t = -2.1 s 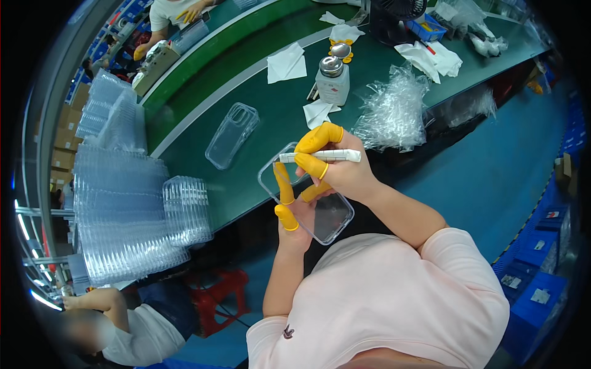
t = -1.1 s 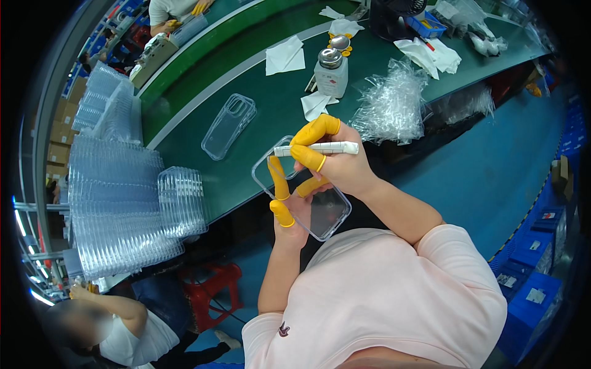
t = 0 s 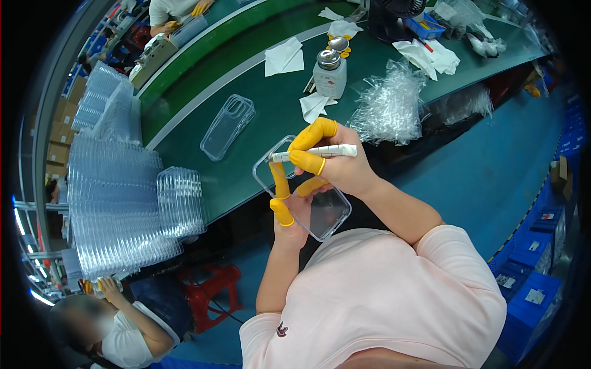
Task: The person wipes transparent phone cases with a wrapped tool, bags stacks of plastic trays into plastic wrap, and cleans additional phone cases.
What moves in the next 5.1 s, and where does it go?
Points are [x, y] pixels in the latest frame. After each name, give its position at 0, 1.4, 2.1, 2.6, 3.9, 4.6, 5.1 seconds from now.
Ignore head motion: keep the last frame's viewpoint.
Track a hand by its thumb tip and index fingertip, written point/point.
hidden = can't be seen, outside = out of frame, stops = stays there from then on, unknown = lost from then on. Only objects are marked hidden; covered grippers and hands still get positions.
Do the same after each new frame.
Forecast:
white wrapped blade tool: [315, 153] [445, 82] [381, 73] [331, 114] [330, 113] [334, 116] [326, 151]
transparent phone case: [302, 188] [221, 187] [281, 160] stops
left hand: [274, 204]/[288, 157] [218, 203]/[207, 178] [284, 193]/[251, 168] [284, 193]/[253, 168] [286, 190]/[251, 168] stops
right hand: [295, 157]/[301, 147] [416, 77]/[425, 63] [391, 55]/[359, 68] [316, 119]/[313, 118] [316, 118]/[311, 117] [317, 122]/[311, 122] [320, 148]/[315, 136]

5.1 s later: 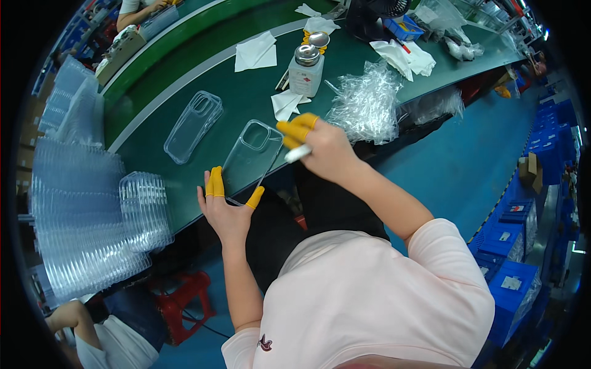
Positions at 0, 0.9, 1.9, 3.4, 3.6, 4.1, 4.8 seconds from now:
white wrapped blade tool: [299, 152] [390, 100] [430, 118] [291, 158] [290, 160] [296, 167] [289, 193]
transparent phone case: [251, 163] [244, 155] [143, 209] stops
transparent phone case: [193, 126] [193, 126] [193, 126] [271, 198] [270, 199] [273, 199] [264, 194]
left hand: [255, 190]/[221, 170] [254, 184]/[210, 173] [149, 228]/[130, 247] [243, 224]/[252, 165] [244, 229]/[246, 166] [239, 217]/[252, 162] [245, 209]/[256, 167]
right hand: [293, 148]/[288, 136] [373, 104]/[376, 93] [409, 98]/[411, 84] [270, 164]/[269, 151] [271, 167]/[269, 153] [280, 173]/[275, 160] [277, 211]/[272, 193]

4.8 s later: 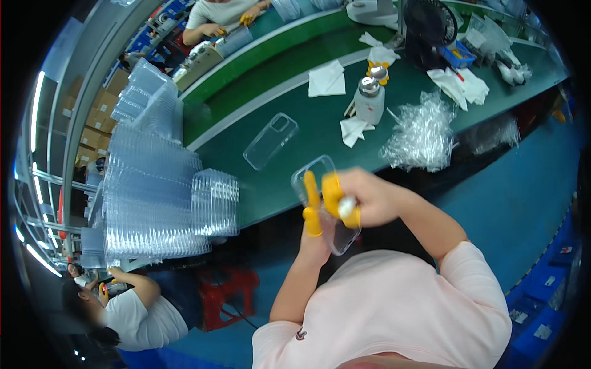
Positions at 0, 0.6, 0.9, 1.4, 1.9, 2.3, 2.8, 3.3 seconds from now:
white wrapped blade tool: [346, 206] [458, 145] [450, 91] [378, 132] [364, 140] stops
transparent phone case: [325, 205] [265, 204] [315, 176] [317, 182] [317, 182] [317, 182] hidden hidden
left hand: [307, 214]/[321, 182] [250, 221]/[244, 177] [314, 199]/[288, 166] [317, 209]/[289, 182] stops
right hand: [334, 220]/[332, 205] [425, 155]/[430, 143] [433, 100]/[441, 88] [368, 128]/[358, 131] [350, 145]/[346, 142] [350, 145]/[347, 142] unknown

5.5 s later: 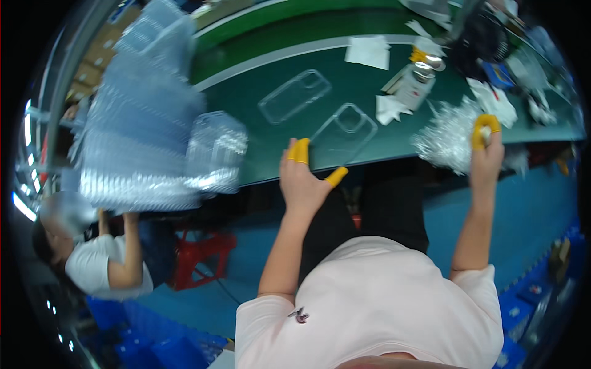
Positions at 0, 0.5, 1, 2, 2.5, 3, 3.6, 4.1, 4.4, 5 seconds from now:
white wrapped blade tool: [486, 134] [501, 153] [486, 175] [398, 148] [396, 155] [397, 159] [399, 161] [396, 174] [376, 168] [397, 171]
transparent phone case: [339, 138] [213, 149] stops
transparent phone case: [295, 96] [295, 96] [295, 96] [362, 182] [369, 188] [369, 190] [372, 192] [369, 192] [345, 161] [377, 193]
left hand: [340, 170]/[306, 140] [212, 168]/[181, 176] [306, 127]/[276, 91] [321, 179]/[347, 144] [333, 198]/[354, 151] [331, 202]/[350, 152] [335, 205]/[357, 156] [331, 193]/[354, 153] [353, 177]/[346, 151] [367, 190]/[385, 168]
right hand: [472, 132]/[472, 127] [487, 130]/[513, 119] [476, 150]/[470, 133] [382, 148]/[384, 135] [378, 154]/[384, 145] [380, 158]/[386, 148] [382, 160]/[387, 151] [383, 178]/[384, 164] [366, 171]/[358, 141] [377, 164]/[383, 155]

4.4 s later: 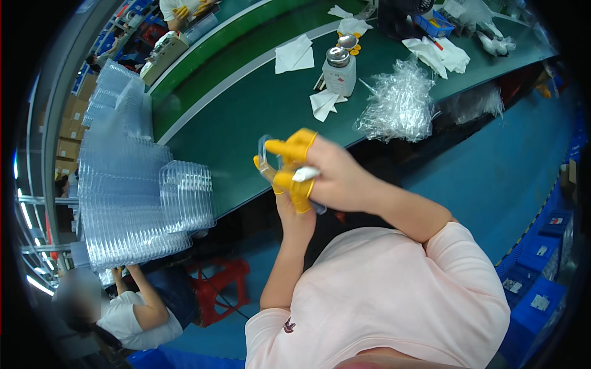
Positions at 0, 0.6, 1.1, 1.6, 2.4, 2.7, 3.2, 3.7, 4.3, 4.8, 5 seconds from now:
white wrapped blade tool: [303, 174] [323, 173] [376, 191] [449, 79] [336, 116] [336, 114] [336, 116] [337, 116] [315, 172] [304, 167] [311, 180]
transparent phone case: [284, 175] [326, 192] [283, 196] [286, 150] [291, 164] [291, 164] [291, 164] [290, 164] [289, 163] [285, 161] [293, 151]
left hand: [296, 186]/[288, 164] [310, 195]/[329, 166] [258, 208]/[265, 155] [301, 166]/[270, 138] [293, 191]/[259, 165] stops
right hand: [294, 181]/[278, 156] [309, 169]/[308, 159] [345, 207]/[363, 193] [432, 70]/[451, 50] [323, 120]/[318, 117] [324, 119]/[320, 115] [324, 119]/[321, 116] [325, 121]/[320, 117] [317, 161]/[318, 153] [305, 163]/[311, 155] [300, 195]/[301, 196]

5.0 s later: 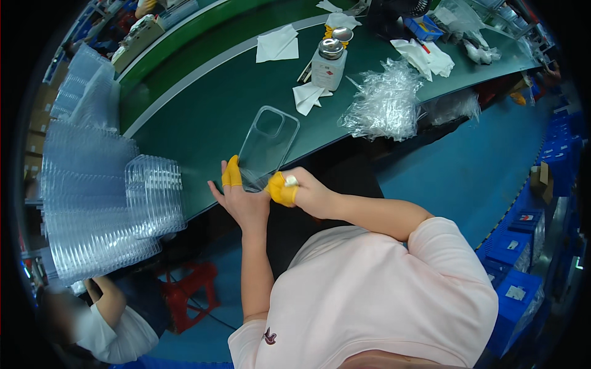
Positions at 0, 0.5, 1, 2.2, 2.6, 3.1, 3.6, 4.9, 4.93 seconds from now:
white wrapped blade tool: [291, 181] [424, 76] [297, 137] hidden [284, 132] stops
transparent phone case: [266, 149] [155, 173] [148, 197] [139, 205] stops
plastic-bagged stack of clear cases: hidden hidden [70, 117] [83, 104] [128, 38] [123, 21] stops
plastic-bagged stack of clear cases: hidden hidden hidden hidden [92, 113] [95, 113] [140, 81] [181, 33] [181, 33]
left hand: [272, 176]/[235, 160] [185, 197]/[133, 207] [152, 211]/[115, 232] [247, 190]/[239, 177] [242, 186]/[233, 172] [242, 198]/[233, 186] [242, 190]/[232, 176] [241, 195]/[237, 184] [242, 195]/[237, 186]
right hand: [278, 197]/[279, 198] [399, 85]/[417, 65] [298, 154]/[288, 124] [100, 96]/[103, 97] [165, 27]/[165, 10] [108, 139]/[97, 135] [184, 57]/[178, 56] [179, 69]/[181, 65] [175, 78]/[178, 73]

